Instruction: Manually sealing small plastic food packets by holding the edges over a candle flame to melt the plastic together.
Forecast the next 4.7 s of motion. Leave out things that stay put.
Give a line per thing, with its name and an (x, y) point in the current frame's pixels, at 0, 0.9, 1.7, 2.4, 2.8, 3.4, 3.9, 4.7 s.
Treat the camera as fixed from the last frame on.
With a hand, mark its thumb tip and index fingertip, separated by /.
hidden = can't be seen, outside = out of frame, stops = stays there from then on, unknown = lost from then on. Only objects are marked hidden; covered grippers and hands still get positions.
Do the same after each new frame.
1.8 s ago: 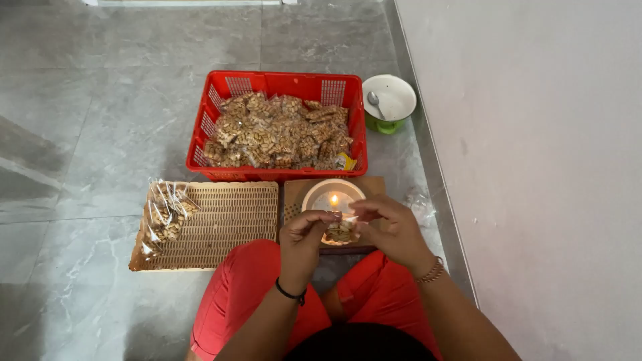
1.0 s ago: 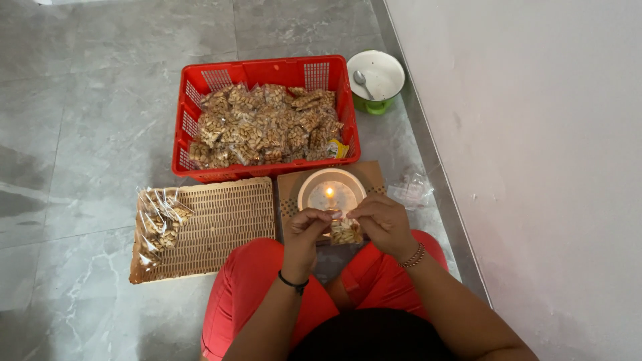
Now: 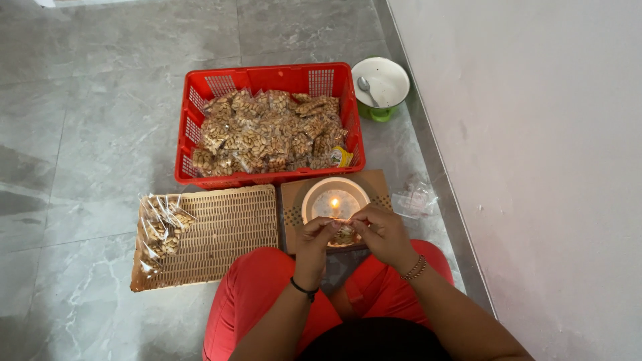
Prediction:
small clear packet of peanuts: (344, 234) (343, 232) (337, 229) (325, 226) (328, 225) (341, 226) (351, 224) (331, 227)
left hand: (339, 221)/(339, 225) (340, 218)/(340, 218) (324, 214)/(327, 218) (314, 212)/(314, 215) (320, 211)/(319, 215) (329, 211)/(328, 214) (337, 213)/(338, 214) (319, 214)/(318, 215)
right hand: (351, 220)/(349, 225) (348, 222)/(350, 217) (343, 215)/(344, 221) (334, 213)/(334, 216) (337, 214)/(338, 218) (348, 212)/(348, 216) (359, 210)/(358, 214) (340, 214)/(340, 218)

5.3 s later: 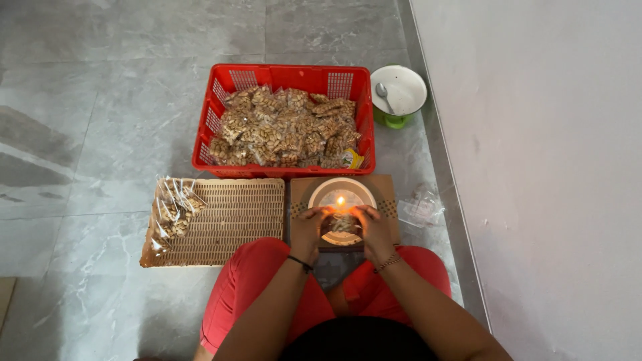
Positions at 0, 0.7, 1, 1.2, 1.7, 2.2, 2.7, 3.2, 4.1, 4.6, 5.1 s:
small clear packet of peanuts: (341, 223) (340, 223) (333, 223) (358, 220) (346, 236) (350, 250) (346, 249) (342, 249) (347, 245) stops
left hand: (332, 210)/(330, 211) (330, 208)/(328, 209) (323, 210)/(321, 211) (349, 207)/(348, 209) (340, 231)/(339, 227) (348, 240)/(349, 239) (342, 254)/(338, 245) (343, 258)/(332, 240) (349, 252)/(344, 238) stops
right hand: (350, 210)/(350, 213) (348, 209)/(348, 211) (341, 212)/(341, 213) (369, 208)/(367, 211) (359, 228)/(355, 226) (355, 240)/(353, 242) (346, 259)/(350, 245) (342, 260)/(344, 253) (355, 254)/(352, 247) (355, 249)/(353, 245) (351, 249)/(352, 242)

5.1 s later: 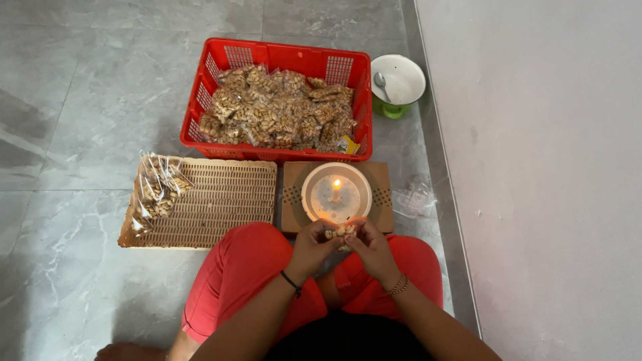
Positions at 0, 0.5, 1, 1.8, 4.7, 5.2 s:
left hand: (345, 239)/(340, 226) (345, 235)/(339, 224) (329, 226)/(322, 214) (332, 227)/(329, 223) (264, 167)/(268, 166) (179, 180)/(166, 173)
right hand: (344, 237)/(345, 230) (347, 235)/(348, 226) (360, 230)/(358, 208) (341, 237)/(345, 222) unknown

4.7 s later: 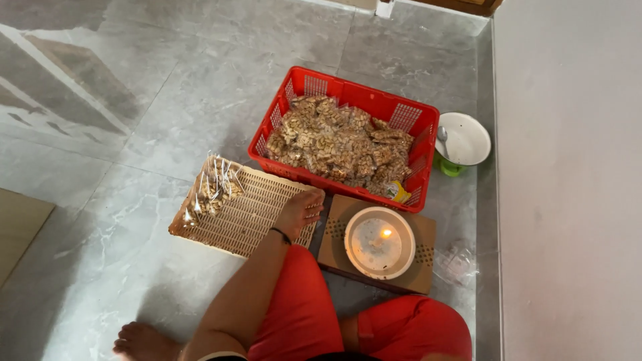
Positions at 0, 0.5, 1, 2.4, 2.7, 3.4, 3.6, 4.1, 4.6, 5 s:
small clear packet of peanuts: hidden (225, 183) (223, 182) (417, 304) (412, 307) (394, 306) (388, 303) (382, 296) stops
left hand: (315, 193)/(318, 192) (232, 183)/(223, 173) (226, 185)/(231, 190) (409, 289)/(410, 282) (400, 280)/(401, 283) (392, 281)/(392, 280) (387, 281)/(388, 280) (383, 268)/(381, 264) (382, 274)/(384, 266) (382, 274)/(383, 272)

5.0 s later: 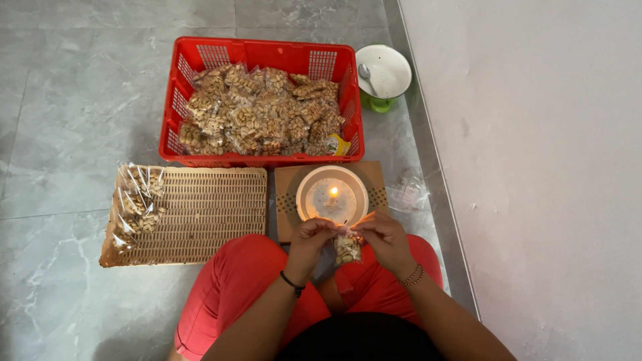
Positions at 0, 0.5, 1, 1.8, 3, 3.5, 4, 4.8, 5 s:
small clear packet of peanuts: (348, 247) (344, 240) (344, 241) (337, 235) (330, 222) (334, 221) (340, 220) (351, 219) (351, 218)
left hand: (340, 228)/(340, 226) (341, 226)/(333, 224) (342, 227)/(341, 226) (334, 218)/(331, 217) (315, 208)/(318, 213) (322, 205)/(321, 208) (328, 204)/(327, 208) (342, 201)/(341, 205) (342, 200)/(340, 206)
right hand: (358, 230)/(354, 230) (365, 229)/(355, 216) (349, 226)/(349, 229) (342, 219)/(340, 220) (335, 204)/(335, 209) (338, 202)/(338, 208) (345, 200)/(342, 203) (357, 201)/(356, 203) (357, 200)/(356, 202)

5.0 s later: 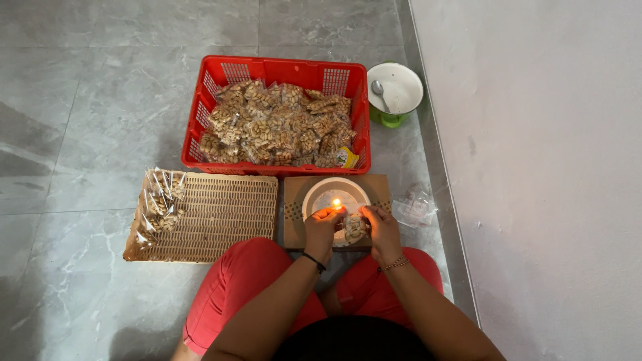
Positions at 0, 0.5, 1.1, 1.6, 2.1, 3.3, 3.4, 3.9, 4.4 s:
small clear packet of peanuts: (354, 226) (340, 227) (352, 226) (331, 230) (336, 237) (345, 244) (346, 245) (346, 243) (346, 237)
left hand: (346, 208)/(345, 213) (331, 214)/(329, 214) (342, 210)/(341, 211) (319, 216)/(319, 217) (328, 224)/(327, 224) (338, 234)/(338, 231) (342, 235)/(340, 233) (338, 232)/(338, 228) (346, 245)/(341, 219)
right hand: (361, 209)/(360, 211) (345, 209)/(343, 210) (357, 208)/(357, 211) (338, 215)/(336, 218) (344, 227)/(342, 221) (353, 232)/(351, 238) (352, 233)/(350, 237) (353, 236)/(353, 238) (344, 242)/(340, 237)

